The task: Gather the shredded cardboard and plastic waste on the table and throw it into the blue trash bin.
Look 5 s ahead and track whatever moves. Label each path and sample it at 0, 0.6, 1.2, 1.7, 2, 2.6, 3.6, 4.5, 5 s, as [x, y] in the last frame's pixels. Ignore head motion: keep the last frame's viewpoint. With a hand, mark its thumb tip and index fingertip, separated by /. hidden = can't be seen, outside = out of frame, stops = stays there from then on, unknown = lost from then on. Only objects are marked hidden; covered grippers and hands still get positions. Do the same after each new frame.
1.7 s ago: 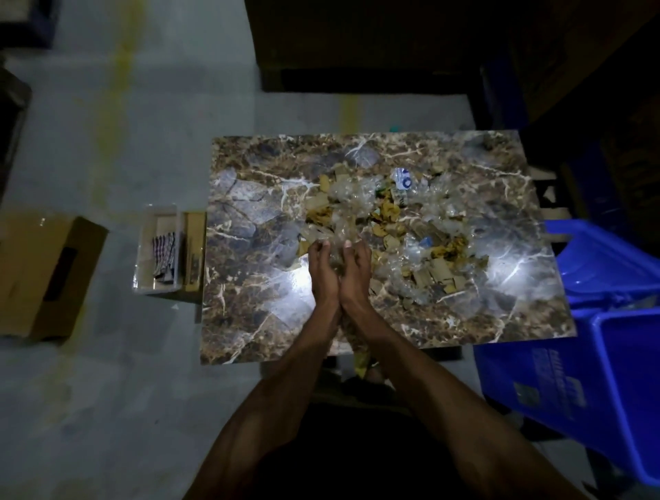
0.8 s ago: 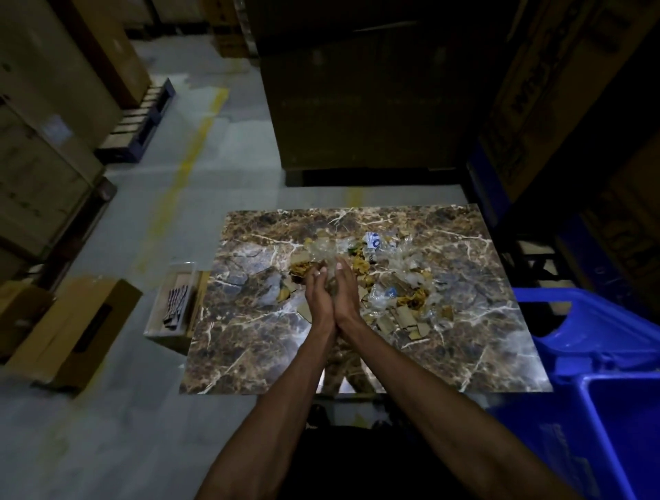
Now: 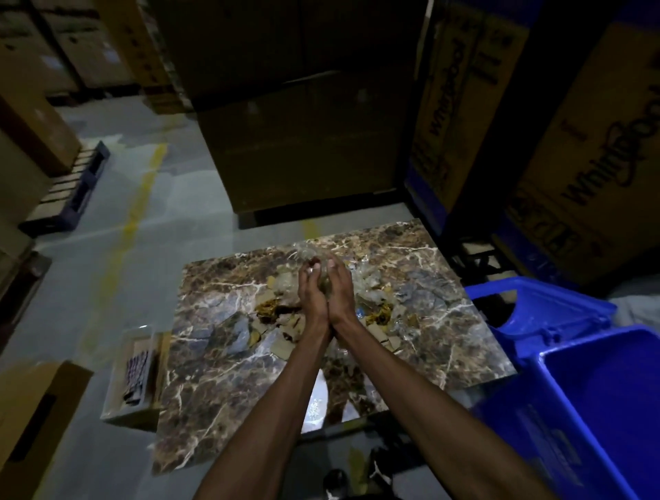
handful of clear plastic and cardboard scraps: [322, 270] [431, 288] [627, 337] outside outside outside hidden hidden hidden
wad of crumpled clear plastic: hidden hidden hidden hidden hidden hidden [431, 341] [431, 341] [418, 328]
left hand: [319, 270]/[321, 264] [426, 278]/[422, 272] [617, 343]/[626, 342] outside outside outside [543, 489]/[539, 478] [431, 344]/[420, 338] [422, 319]/[404, 318]
right hand: [327, 264]/[322, 256] [437, 275]/[434, 264] [628, 339]/[612, 326] outside outside outside [565, 453]/[549, 451] [454, 332]/[450, 323] [427, 317]/[425, 301]

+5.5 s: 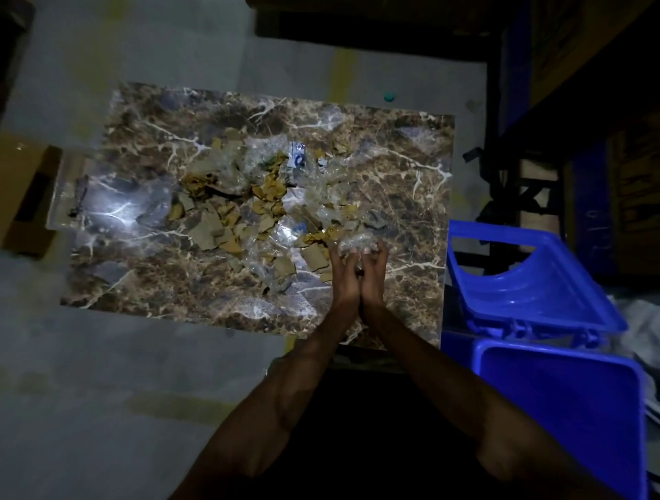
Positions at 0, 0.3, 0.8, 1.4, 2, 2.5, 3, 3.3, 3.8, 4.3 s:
wad of crumpled clear plastic: [358, 248] [353, 243] [365, 264] [472, 349] [502, 396] [477, 410] [477, 410] hidden hidden hidden
left hand: [356, 254]/[341, 247] [355, 257]/[336, 243] [379, 317]/[360, 296] [520, 477]/[493, 427] [575, 494]/[563, 480] [567, 496]/[562, 484] [461, 480]/[469, 481] [365, 469]/[363, 452] [342, 380]/[340, 371] [343, 276]/[311, 265]
right hand: [361, 252]/[370, 236] [373, 256]/[376, 241] [393, 318]/[399, 295] [510, 464]/[523, 442] outside/[597, 495] outside [474, 480]/[466, 465] [408, 469]/[400, 455] [374, 373]/[367, 364] [384, 242]/[387, 232]

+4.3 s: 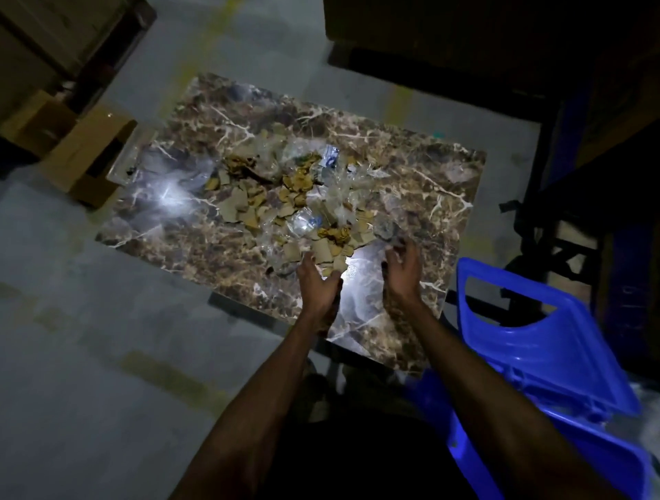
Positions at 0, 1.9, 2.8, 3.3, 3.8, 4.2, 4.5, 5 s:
handful of brown cardboard scraps: [333, 239] hidden hidden hidden outside outside outside outside

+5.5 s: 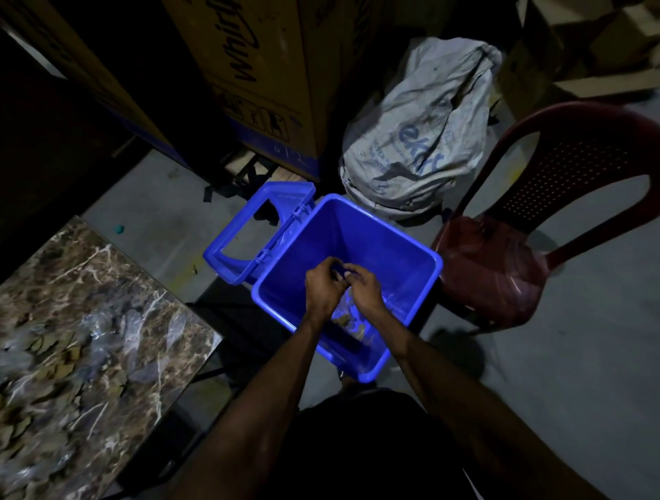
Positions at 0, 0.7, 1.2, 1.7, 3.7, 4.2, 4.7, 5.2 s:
handful of crinkled plastic scraps: hidden hidden [109, 324] [109, 324] hidden hidden [274, 244] [343, 254]
left hand: [345, 282]/[342, 268] [298, 302]/[294, 292] [160, 386]/[156, 377] [112, 420]/[106, 415] unknown
right hand: [348, 278]/[344, 270] [306, 292]/[298, 290] [168, 374]/[160, 373] [137, 382]/[129, 383] unknown

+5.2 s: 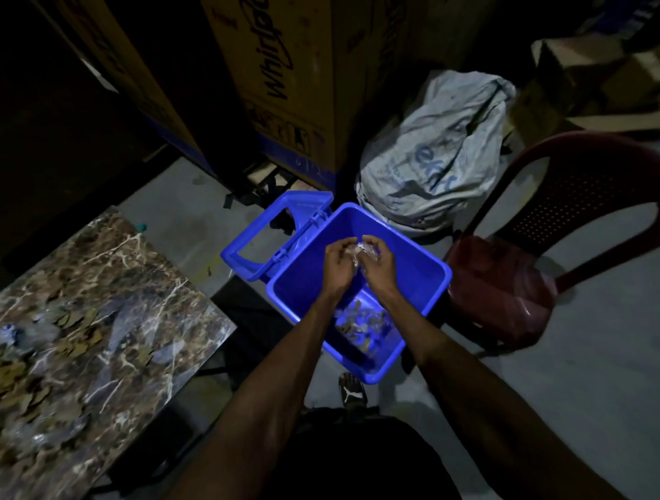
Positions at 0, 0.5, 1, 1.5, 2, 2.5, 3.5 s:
handful of crinkled plastic scraps: [359, 253] [365, 299] hidden hidden hidden hidden hidden
bunch of plastic film and cardboard pieces: [46, 428] [46, 428] [46, 428] [46, 428] [46, 428] [46, 428] [55, 416]
left hand: [349, 256]/[354, 248] [333, 273]/[337, 259] [296, 304]/[290, 292] [193, 401]/[186, 391] outside outside/[59, 491] [58, 437]/[46, 433]
right hand: [357, 253]/[362, 243] [370, 263]/[369, 247] [317, 300]/[313, 284] [208, 390]/[194, 382] [148, 487]/[139, 475] [101, 448]/[86, 447] [79, 406]/[67, 392]

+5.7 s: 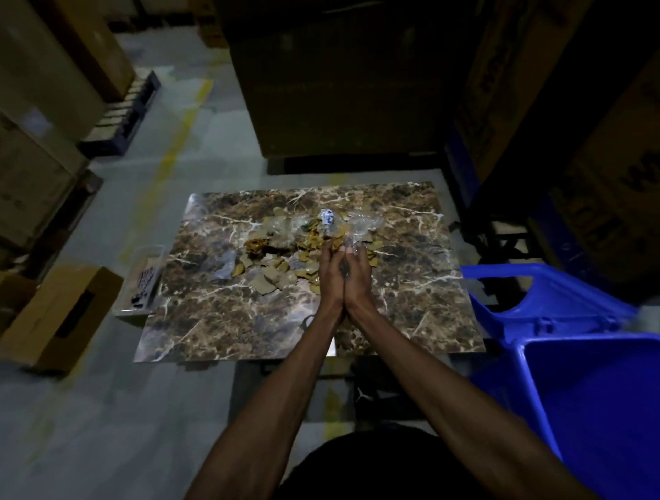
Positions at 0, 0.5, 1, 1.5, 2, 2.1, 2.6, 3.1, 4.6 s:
bunch of plastic film and cardboard pieces: [348, 243] [424, 277] [573, 338] outside [630, 451] [627, 460] [627, 460] hidden hidden
left hand: [345, 250]/[341, 240] [419, 289]/[418, 282] [565, 356]/[566, 349] outside [638, 440]/[622, 421] [640, 445]/[627, 426] [599, 427]/[595, 408] [414, 407]/[408, 393] [317, 294]/[314, 290]
right hand: [348, 251]/[359, 244] [422, 287]/[424, 281] [582, 355]/[568, 346] outside outside outside [606, 440]/[600, 420] [433, 426]/[424, 410] [328, 300]/[328, 291]

